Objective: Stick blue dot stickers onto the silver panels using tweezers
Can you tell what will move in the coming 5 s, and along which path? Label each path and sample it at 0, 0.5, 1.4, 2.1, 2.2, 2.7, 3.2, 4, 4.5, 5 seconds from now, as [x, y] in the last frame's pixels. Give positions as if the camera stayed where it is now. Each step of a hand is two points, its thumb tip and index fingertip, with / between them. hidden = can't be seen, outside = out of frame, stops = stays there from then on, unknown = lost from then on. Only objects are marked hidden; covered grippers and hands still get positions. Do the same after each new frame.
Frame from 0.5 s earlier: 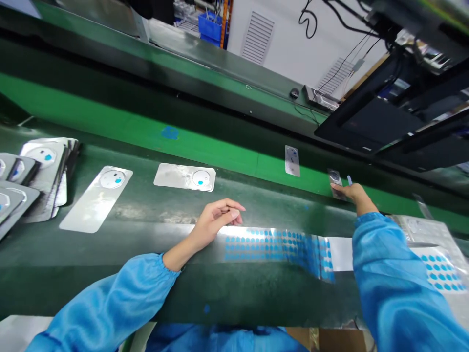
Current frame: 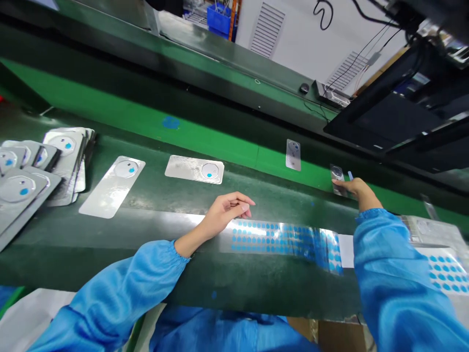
purple tweezers: [350, 177] [353, 159] [260, 216] [288, 200] [289, 200] [288, 199] [288, 200] [288, 200] [304, 236] [274, 205]
silver phone back panel: [338, 180] [335, 166] [215, 190] [240, 221] [241, 220] [243, 220] [243, 221] [244, 223] [242, 220] [248, 225]
left hand: [255, 207]/[253, 208] [253, 205]/[254, 209] [224, 176]/[218, 157] [260, 222]/[265, 206] [261, 224]/[265, 209] [262, 224]/[262, 213] [263, 223]/[263, 212] [263, 223]/[264, 209] [261, 210]/[259, 204] [259, 217]/[259, 196]
right hand: [330, 177]/[338, 175] [327, 164]/[331, 173] [245, 219]/[246, 224] [276, 199]/[275, 208] [274, 198]/[274, 208] [271, 198]/[272, 208] [270, 198]/[272, 208] [271, 197]/[272, 209] [295, 232]/[289, 235] [254, 211]/[254, 210]

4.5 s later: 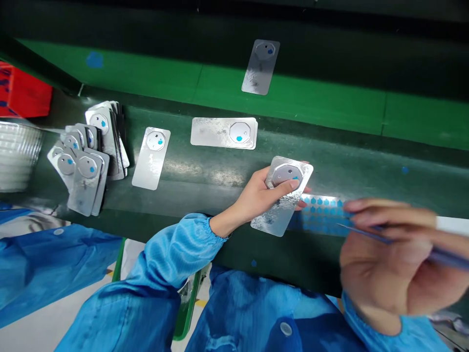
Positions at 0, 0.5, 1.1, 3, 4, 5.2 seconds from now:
purple tweezers: [407, 246] [332, 177] [332, 177] outside [303, 196] [365, 172]
silver phone back panel: [281, 196] [289, 201] [292, 201] [365, 77] stops
silver phone back panel: hidden hidden hidden outside [252, 153] [285, 203]
left hand: [310, 186]/[306, 173] [306, 195]/[306, 162] [307, 194]/[306, 160] [295, 183]/[300, 181] [254, 137]/[246, 112] [312, 203]/[319, 176]
right hand: [382, 235]/[365, 235] [298, 185]/[298, 181] [299, 184]/[301, 186] outside [278, 207]/[282, 208] [333, 173]/[330, 185]

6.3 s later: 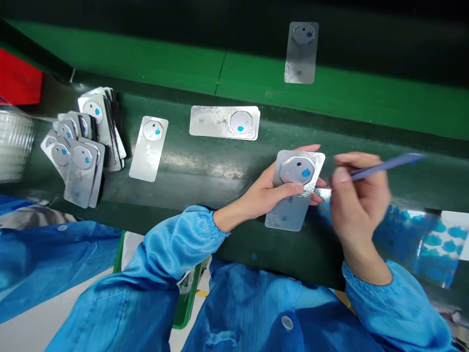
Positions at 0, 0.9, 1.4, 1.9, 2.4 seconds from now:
purple tweezers: hidden [338, 174] [303, 198] [403, 157] outside
silver phone back panel: [294, 191] [296, 196] [269, 174] [320, 127] [390, 62]
left hand: [316, 187]/[319, 149] [317, 193]/[321, 156] [284, 146]/[285, 153] [283, 157]/[296, 160] [283, 153]/[289, 161]

